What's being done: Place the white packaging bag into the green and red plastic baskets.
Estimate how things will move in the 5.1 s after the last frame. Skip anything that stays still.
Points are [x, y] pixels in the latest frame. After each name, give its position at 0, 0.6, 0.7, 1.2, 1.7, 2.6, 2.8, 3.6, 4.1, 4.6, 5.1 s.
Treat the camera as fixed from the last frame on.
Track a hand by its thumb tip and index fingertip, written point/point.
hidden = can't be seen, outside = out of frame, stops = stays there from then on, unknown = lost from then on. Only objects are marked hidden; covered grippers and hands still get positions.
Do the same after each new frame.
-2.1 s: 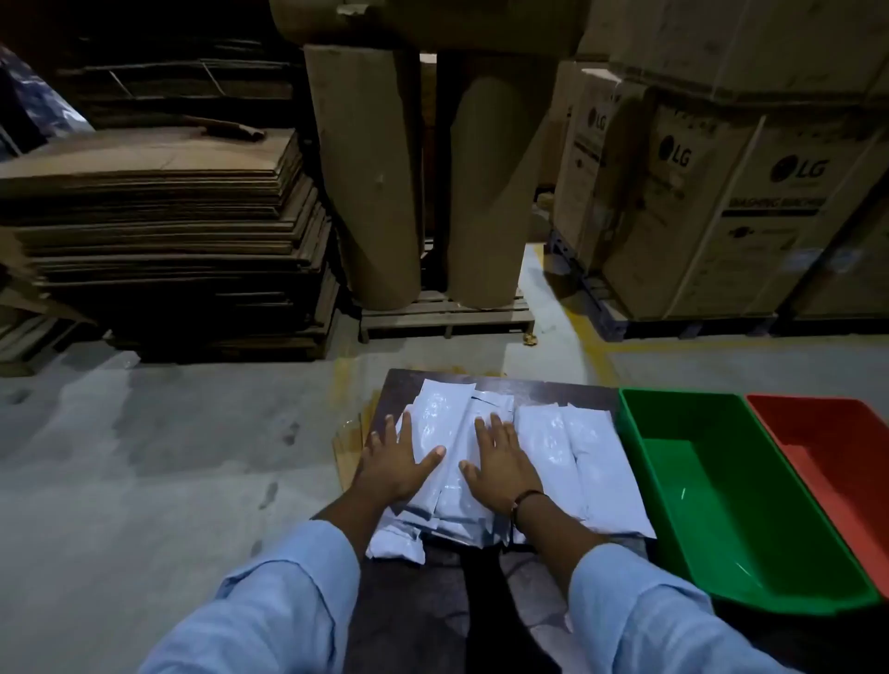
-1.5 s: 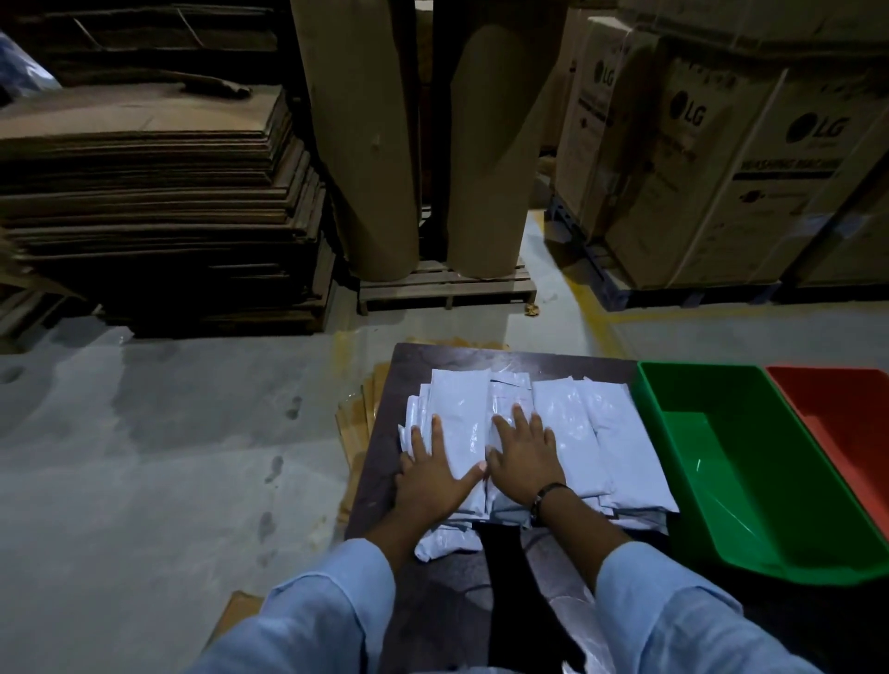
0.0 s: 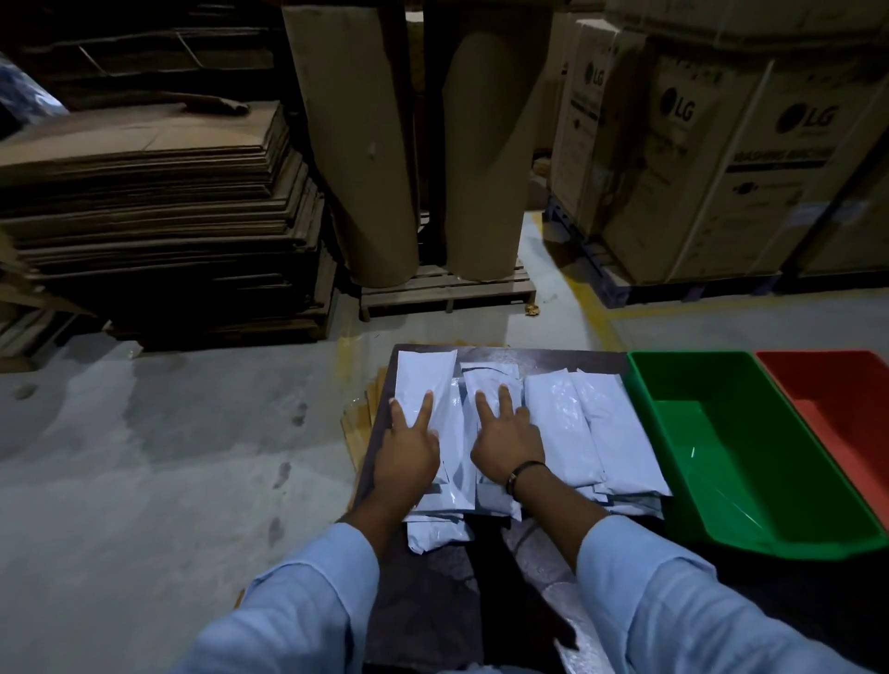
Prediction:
white packaging bag: [421, 413] [511, 399] [543, 398] [653, 398] [681, 402] [711, 438] [697, 457] [691, 464] stops
white packaging bag: [493, 424] [602, 400] [638, 403] [757, 438] [730, 448] [731, 467] stops
left hand: [432, 428]/[425, 388] [524, 416]/[514, 377] [556, 417]/[547, 377] [662, 421]/[650, 378] [688, 420]/[669, 380] [721, 463]/[689, 420] [712, 467]/[672, 440] [726, 465]/[677, 437] [747, 397]/[723, 376] [572, 388]/[554, 371] [478, 419]/[449, 395]
right hand: [482, 437]/[482, 390] [595, 415]/[595, 372] [632, 420]/[632, 377] [749, 466]/[737, 416] [730, 464]/[723, 438] [797, 449]/[772, 413] [795, 450]/[768, 415] [794, 450]/[768, 425] [748, 409]/[747, 376] [627, 396]/[631, 365] [539, 415]/[545, 385]

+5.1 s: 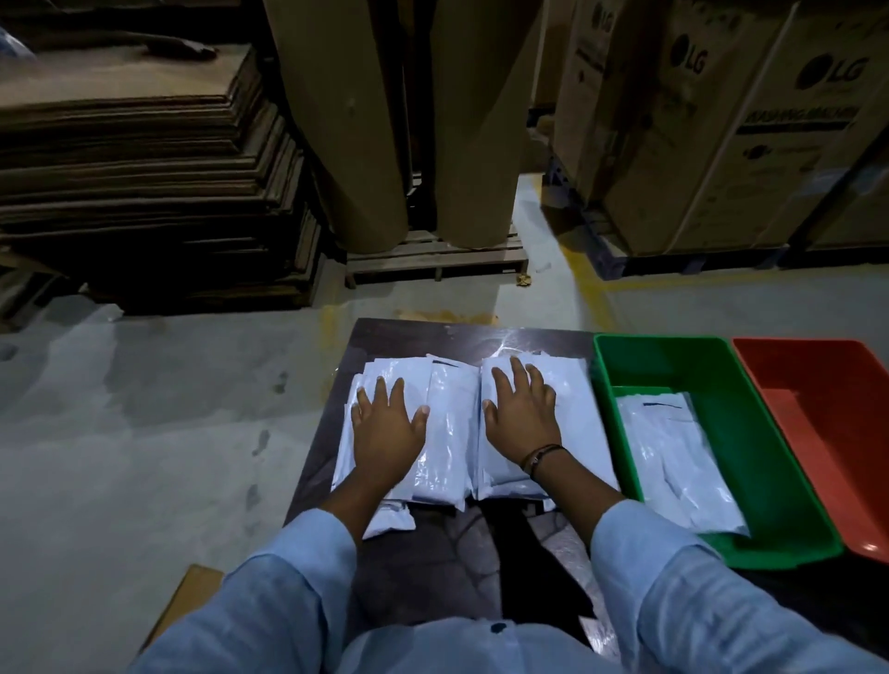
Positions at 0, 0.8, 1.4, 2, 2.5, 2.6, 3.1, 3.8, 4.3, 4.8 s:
white packaging bag: [393, 424] [404, 419] [436, 387] [640, 382] [843, 407] [853, 409] [846, 434] [839, 450] [799, 474] [796, 472]
white packaging bag: [510, 418] [507, 420] [524, 384] [733, 370] [888, 411] outside [837, 447] [841, 473] stops
left hand: [423, 405]/[397, 379] [427, 418]/[411, 384] [452, 389]/[441, 352] [652, 386]/[640, 344] [842, 406]/[816, 361] [852, 408]/[825, 366] [847, 428]/[815, 388] [858, 441]/[813, 407] [819, 472]/[772, 434] [811, 475]/[778, 425]
right hand: [488, 404]/[498, 371] [485, 429]/[504, 387] [508, 395]/[516, 348] [718, 380]/[728, 328] [882, 415]/[884, 369] [887, 427]/[884, 383] [836, 474]/[830, 416] outside/[884, 405] [885, 444]/[873, 430] [885, 438]/[875, 410]

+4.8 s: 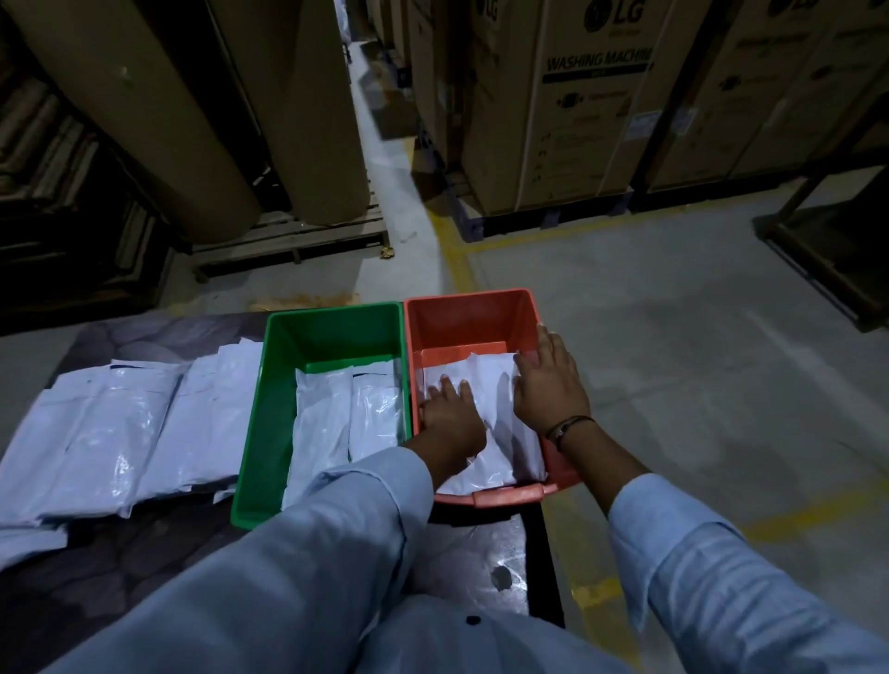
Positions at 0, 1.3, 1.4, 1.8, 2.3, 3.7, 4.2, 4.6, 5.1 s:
white packaging bag: [122, 436] [122, 436] [122, 436] [122, 436] [114, 437] [150, 403] [229, 385] [242, 395] [253, 395]
white packaging bag: [232, 409] [232, 409] [232, 409] [232, 409] [226, 409] [228, 375] [354, 391] [371, 418] [361, 427]
left hand: [476, 423]/[459, 378] [83, 428]/[72, 399] [72, 435]/[59, 405] [94, 440]/[81, 405] [134, 444]/[98, 399] [148, 412]/[129, 358] [228, 396]/[210, 345] [237, 408]/[222, 358] [255, 407]/[237, 357]
right hand: [519, 380]/[521, 353] [153, 409]/[162, 379] [142, 416]/[152, 387] [163, 418]/[184, 379] [193, 419]/[225, 379] [211, 390]/[221, 344] [328, 400]/[337, 355] [345, 423]/[351, 384] [332, 389]/[350, 370]

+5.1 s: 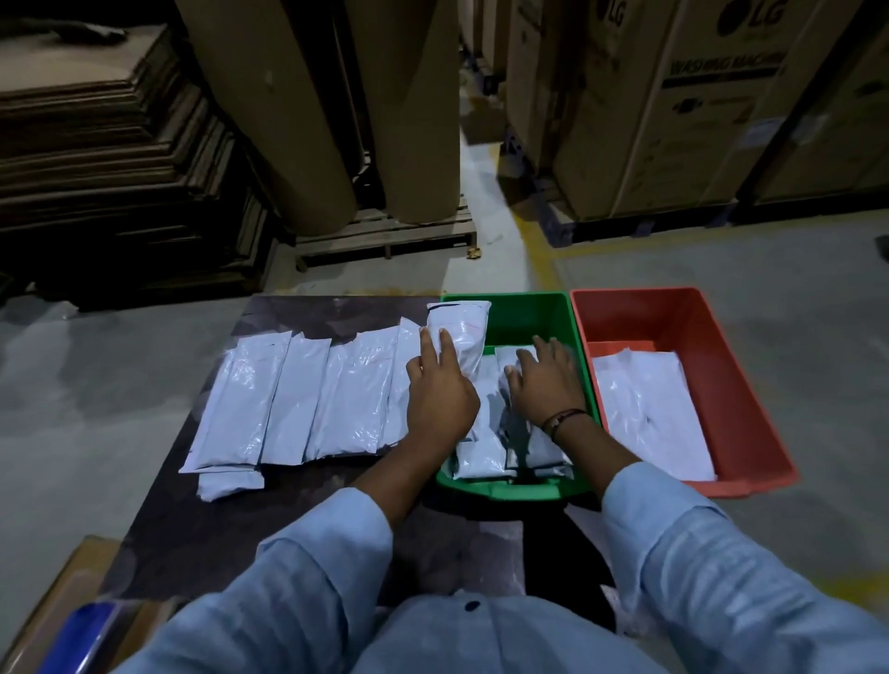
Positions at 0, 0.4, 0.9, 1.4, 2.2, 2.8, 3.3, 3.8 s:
white packaging bag: [454, 366] [508, 399] [491, 415] stops
white packaging bag: [244, 399] [244, 399] [244, 399] [244, 399] [244, 399] [244, 399] [244, 399] [263, 403]
left hand: [455, 377]/[440, 329] [505, 411]/[487, 355] [516, 414]/[502, 368] [519, 408]/[496, 368] [433, 344]/[435, 315] [280, 385]/[265, 362] [279, 408]/[245, 367] [285, 412]/[263, 376]
right hand: [511, 369]/[522, 353] [550, 383]/[557, 345] [552, 381]/[555, 348] [552, 383]/[554, 365] [486, 356]/[495, 327] [357, 372]/[367, 343] [333, 398]/[359, 360] [322, 418]/[343, 373]

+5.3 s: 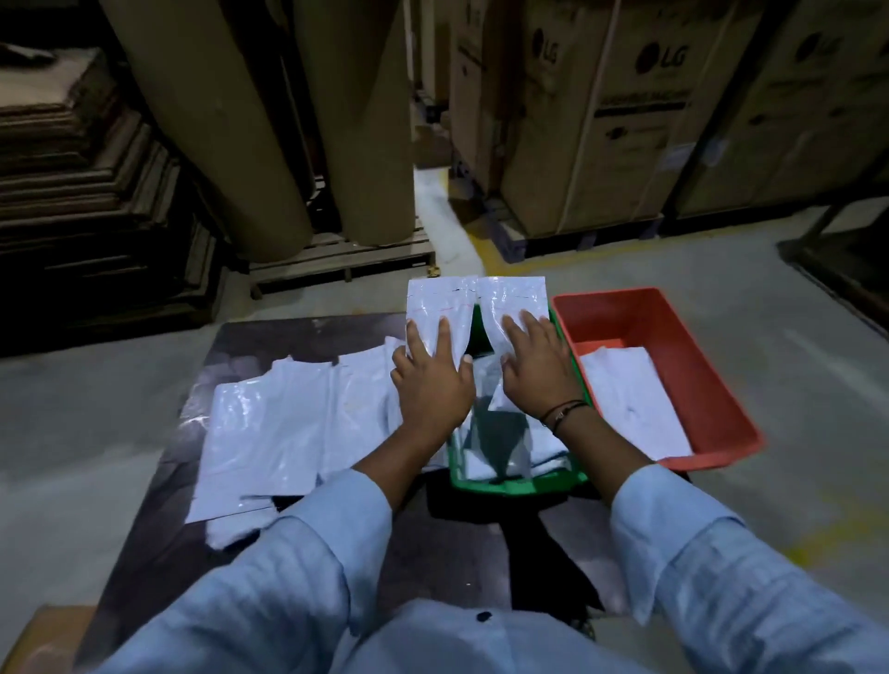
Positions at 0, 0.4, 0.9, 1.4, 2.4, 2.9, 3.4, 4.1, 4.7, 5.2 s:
white packaging bag: [439, 347] [581, 343] [612, 353] [629, 353] [610, 399] [612, 391] stops
white packaging bag: [517, 342] [639, 345] [650, 385] [655, 395] stops
left hand: [465, 356]/[441, 319] [607, 351]/[578, 315] [637, 358]/[605, 326] [656, 352]/[619, 321] [662, 406]/[629, 373] [617, 348]/[605, 314] [451, 365]/[437, 335] [299, 420]/[268, 392] [281, 432]/[256, 398] [294, 410]/[266, 382]
right hand: [510, 362]/[510, 320] [639, 366]/[634, 327] [650, 402]/[640, 367] [684, 369]/[676, 361] [677, 389]/[671, 374] [641, 359]/[636, 340] [510, 362]/[503, 341] [364, 397]/[364, 369] [343, 420]/[362, 378] [354, 406]/[377, 368]

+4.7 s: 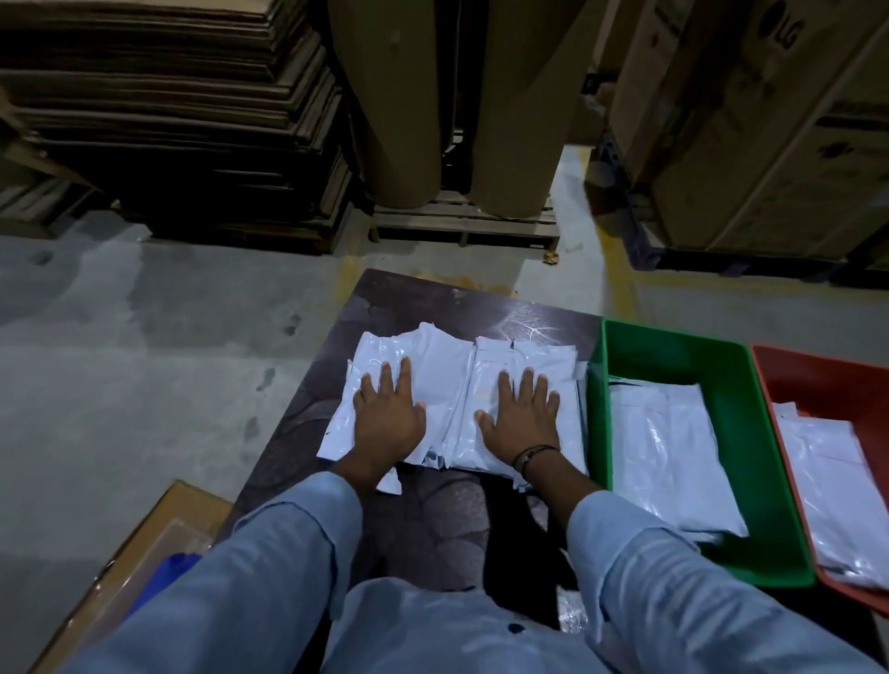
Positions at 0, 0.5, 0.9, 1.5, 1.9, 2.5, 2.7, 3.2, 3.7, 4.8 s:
white packaging bag: [435, 392] [427, 389] [431, 389] [419, 381] [461, 355] [616, 381] [649, 415] [658, 426] [652, 459] [644, 461]
white packaging bag: [549, 410] [540, 408] [540, 412] [538, 401] [554, 364] [717, 424] [719, 464] [731, 478] stops
left hand: [418, 403]/[401, 361] [440, 388]/[416, 349] [449, 413]/[424, 354] [418, 389]/[413, 356] [461, 357]/[453, 315] [617, 385]/[610, 337] [650, 412]/[643, 364] [670, 427]/[658, 380] [703, 460]/[665, 413] [696, 472]/[657, 413]
right hand: [482, 411]/[508, 372] [496, 400]/[525, 366] [503, 403]/[525, 372] [519, 399]/[525, 365] [534, 368]/[542, 328] [689, 422]/[699, 383] [693, 437]/[702, 432] [712, 432]/[713, 424] [730, 452]/[724, 426] [726, 462]/[723, 447]

